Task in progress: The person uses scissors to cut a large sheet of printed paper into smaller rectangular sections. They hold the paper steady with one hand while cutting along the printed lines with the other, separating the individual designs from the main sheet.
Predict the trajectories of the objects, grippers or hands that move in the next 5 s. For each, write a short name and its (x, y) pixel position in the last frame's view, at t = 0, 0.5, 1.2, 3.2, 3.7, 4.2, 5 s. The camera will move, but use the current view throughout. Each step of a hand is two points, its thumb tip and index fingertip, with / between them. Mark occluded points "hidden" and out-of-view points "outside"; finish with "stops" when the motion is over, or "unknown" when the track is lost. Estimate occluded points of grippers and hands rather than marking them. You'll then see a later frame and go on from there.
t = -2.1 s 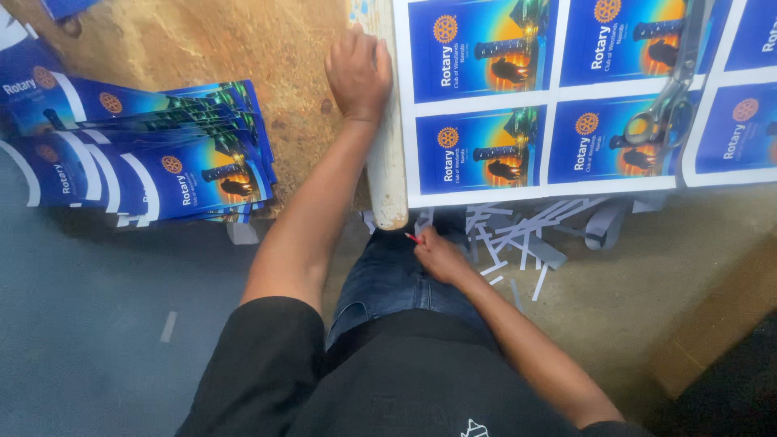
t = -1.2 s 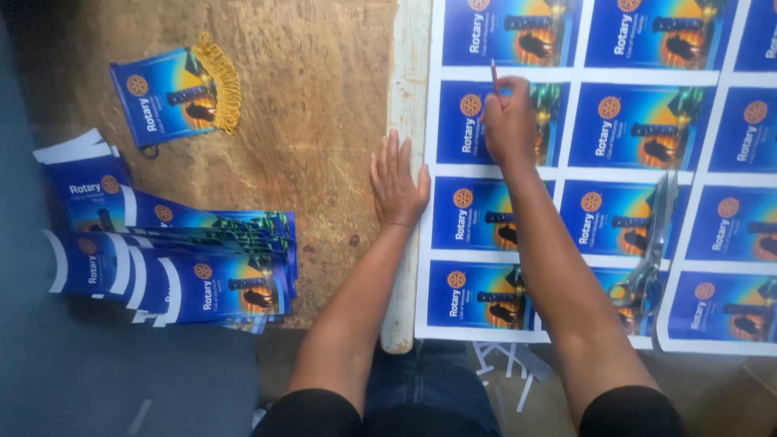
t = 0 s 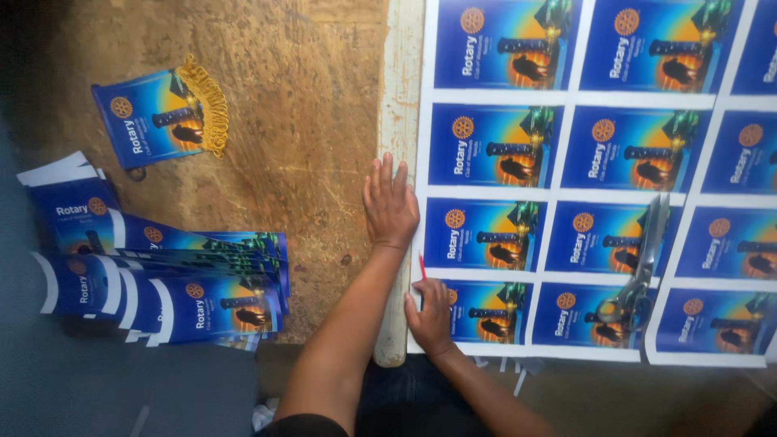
long white straightedge: (398, 140) (399, 153) (400, 155) (398, 255) (401, 256) (397, 223) (399, 127)
short red pencil: (422, 268) (413, 281) (415, 281) (427, 316) (429, 319) (425, 319) hidden
left hand: (408, 188)/(405, 164) (423, 172)/(391, 145) (419, 155)/(383, 127) unknown
right hand: (409, 294)/(413, 287) (393, 304)/(403, 297) (397, 305)/(406, 298) (378, 356)/(412, 326) (378, 354)/(415, 328) (412, 342)/(414, 331) unknown

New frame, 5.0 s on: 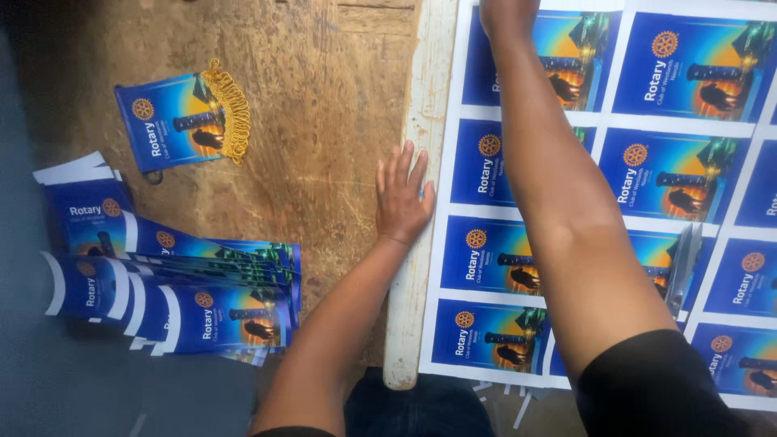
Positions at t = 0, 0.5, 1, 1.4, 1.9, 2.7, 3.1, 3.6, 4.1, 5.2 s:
long white straightedge: (424, 146) (425, 137) (418, 148) (415, 172) (399, 202) (311, 221) (313, 266) stops
short red pencil: hidden hidden hidden (427, 312) (443, 417) (337, 237) (312, 238) stops
large metal scissors: (682, 273) (682, 273) (682, 273) (682, 273) (682, 273) (682, 273) (682, 273) (650, 286) (630, 289) (415, 335)
large sheet of printed Rotary designs: (662, 146) (662, 146) (662, 146) (662, 146) (662, 146) (662, 146) (623, 237) (625, 291) (617, 285) (584, 318)
left hand: (431, 185)/(426, 154) (430, 183)/(426, 152) (427, 183)/(423, 153) (425, 177)/(422, 147) (418, 197)/(401, 160) (351, 340)/(351, 334) (401, 366)/(387, 342) (397, 355)/(394, 352) (395, 318)/(393, 313) (397, 329)/(394, 334)

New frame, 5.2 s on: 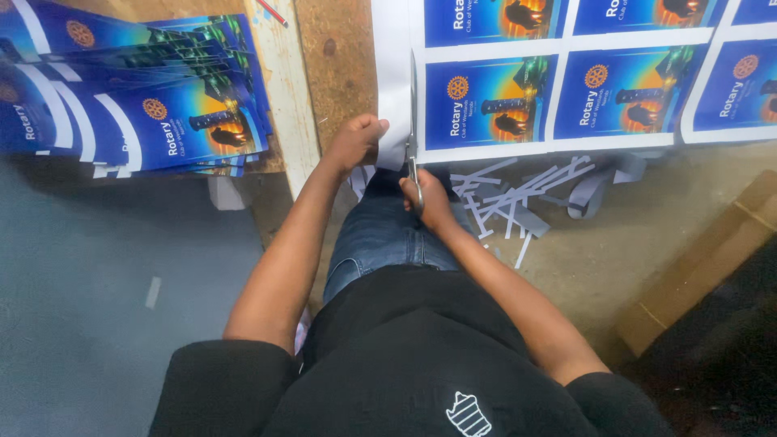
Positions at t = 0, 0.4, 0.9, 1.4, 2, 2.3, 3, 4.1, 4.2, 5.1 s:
large metal scissors: (412, 146) (411, 146) (411, 146) (411, 127) (411, 101) (410, 80) (409, 49) outside outside outside
large sheet of printed Rotary designs: (601, 49) (599, 53) (601, 49) (600, 43) (604, 43) (606, 41) (610, 34) (616, 15) (617, 14) outside
long white paper margin strip: hidden hidden hidden (394, 106) (392, 101) (393, 96) (392, 80) (390, 66) (389, 63) (387, 23)
right hand: (400, 178)/(405, 187) (400, 179)/(404, 191) (400, 178)/(405, 189) (399, 164)/(407, 177) (390, 134)/(408, 153) (391, 114)/(407, 136) (389, 85)/(405, 106) (384, 34)/(403, 55) (385, 28)/(403, 48) outside/(401, 7)

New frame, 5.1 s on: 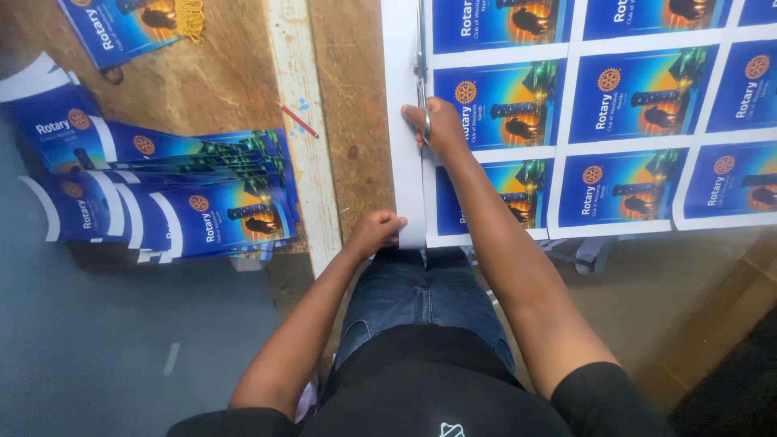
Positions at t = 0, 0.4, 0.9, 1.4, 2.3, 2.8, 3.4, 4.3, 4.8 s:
large metal scissors: (421, 70) (420, 46) (421, 49) (420, 21) outside outside outside outside outside
large sheet of printed Rotary designs: (625, 85) (629, 77) (634, 74) (641, 44) outside outside outside outside outside
long white paper margin strip: (403, 121) (402, 107) (402, 101) (402, 82) (402, 64) (399, 44) (398, 38) (400, 30) (399, 24)
left hand: (404, 218)/(401, 222) (403, 219)/(401, 223) (397, 93)/(394, 103) (399, 93)/(393, 111) (397, 101)/(388, 114) (395, 102)/(388, 114) (395, 104)/(388, 119) stops
right hand: (405, 106)/(418, 120) (404, 84)/(417, 100) (403, 84)/(416, 100) (403, 61)/(418, 80) (402, 38)/(415, 53) (400, 10)/(415, 26) outside outside outside

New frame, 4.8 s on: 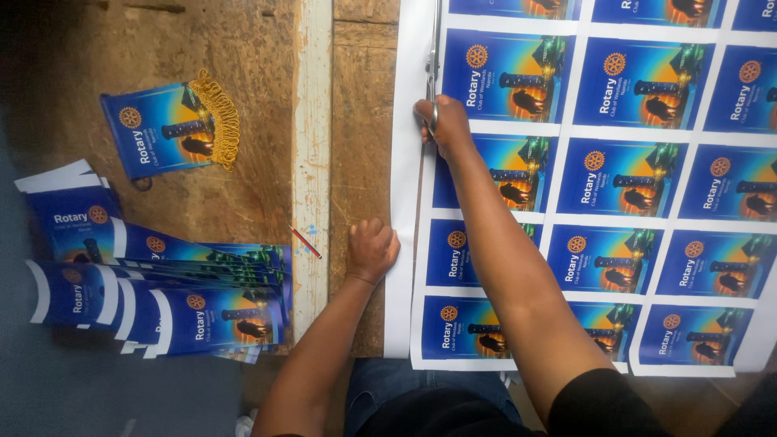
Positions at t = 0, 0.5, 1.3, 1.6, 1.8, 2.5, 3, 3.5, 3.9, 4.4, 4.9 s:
large metal scissors: (432, 67) (431, 51) (434, 91) (440, 268) (456, 352) outside outside outside outside (759, 383) outside
large sheet of printed Rotary designs: (619, 158) (617, 154) (617, 167) (610, 211) (610, 211) (608, 253) (672, 276) (672, 276) (672, 276) (672, 276) (739, 294)
long white paper margin strip: (406, 170) (404, 169) (405, 179) (406, 197) (406, 200) (399, 226) (399, 226) (399, 226) (399, 226) (399, 226) hidden
left hand: (392, 234)/(386, 244) (392, 234)/(385, 245) (393, 231)/(387, 241) (395, 226)/(387, 236) (393, 220)/(384, 230) (480, 354)/(481, 346) (542, 396)/(539, 385) (638, 372)/(621, 361) (670, 362)/(656, 356) (662, 342)/(656, 340) (682, 336)/(673, 331)
right hand: (418, 106)/(424, 113) (417, 91)/(424, 99) (420, 130)/(428, 137) (431, 301)/(441, 311) (456, 389)/(465, 393) outside outside outside outside outside outside

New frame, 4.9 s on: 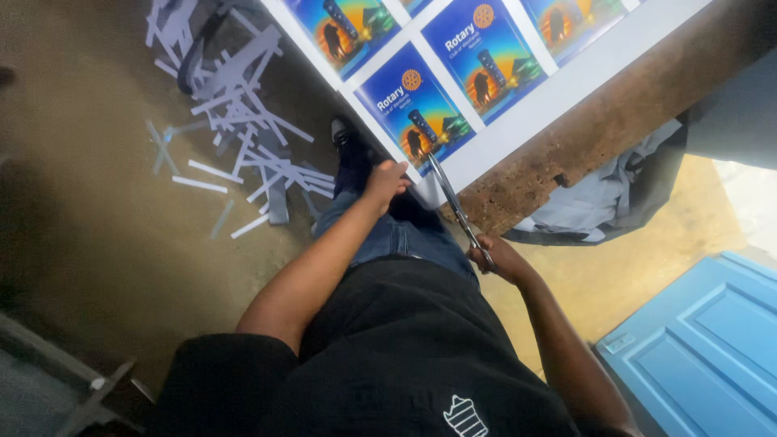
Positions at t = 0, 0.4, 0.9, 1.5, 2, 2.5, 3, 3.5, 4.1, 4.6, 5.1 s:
large metal scissors: (458, 211) (465, 227) (447, 214) (444, 213) (441, 212) (436, 206) (423, 191) (419, 182) (409, 172) (404, 167) (398, 159)
large sheet of printed Rotary designs: (467, 42) (477, 84) (472, 94) (468, 95) (463, 95) (463, 94) (461, 91) (461, 87) (455, 82) (447, 77) (446, 77)
left hand: (407, 165)/(406, 167) (420, 179)/(417, 186) (413, 181)/(413, 187) (412, 182)/(412, 188) (413, 182)/(412, 188) (413, 182)/(411, 188) (411, 183)/(409, 189) (411, 185)/(408, 191) (410, 185)/(406, 190) (408, 185)/(404, 192) (407, 189)/(403, 197)
right hand: (465, 251)/(475, 255) (476, 262)/(485, 262) (458, 249)/(467, 245) (454, 245)/(466, 245) (450, 243)/(460, 242) (442, 234)/(453, 233) (433, 222)/(444, 220) (427, 213)/(438, 211) (417, 204)/(429, 203) (409, 198)/(425, 199) (404, 193)/(417, 191)

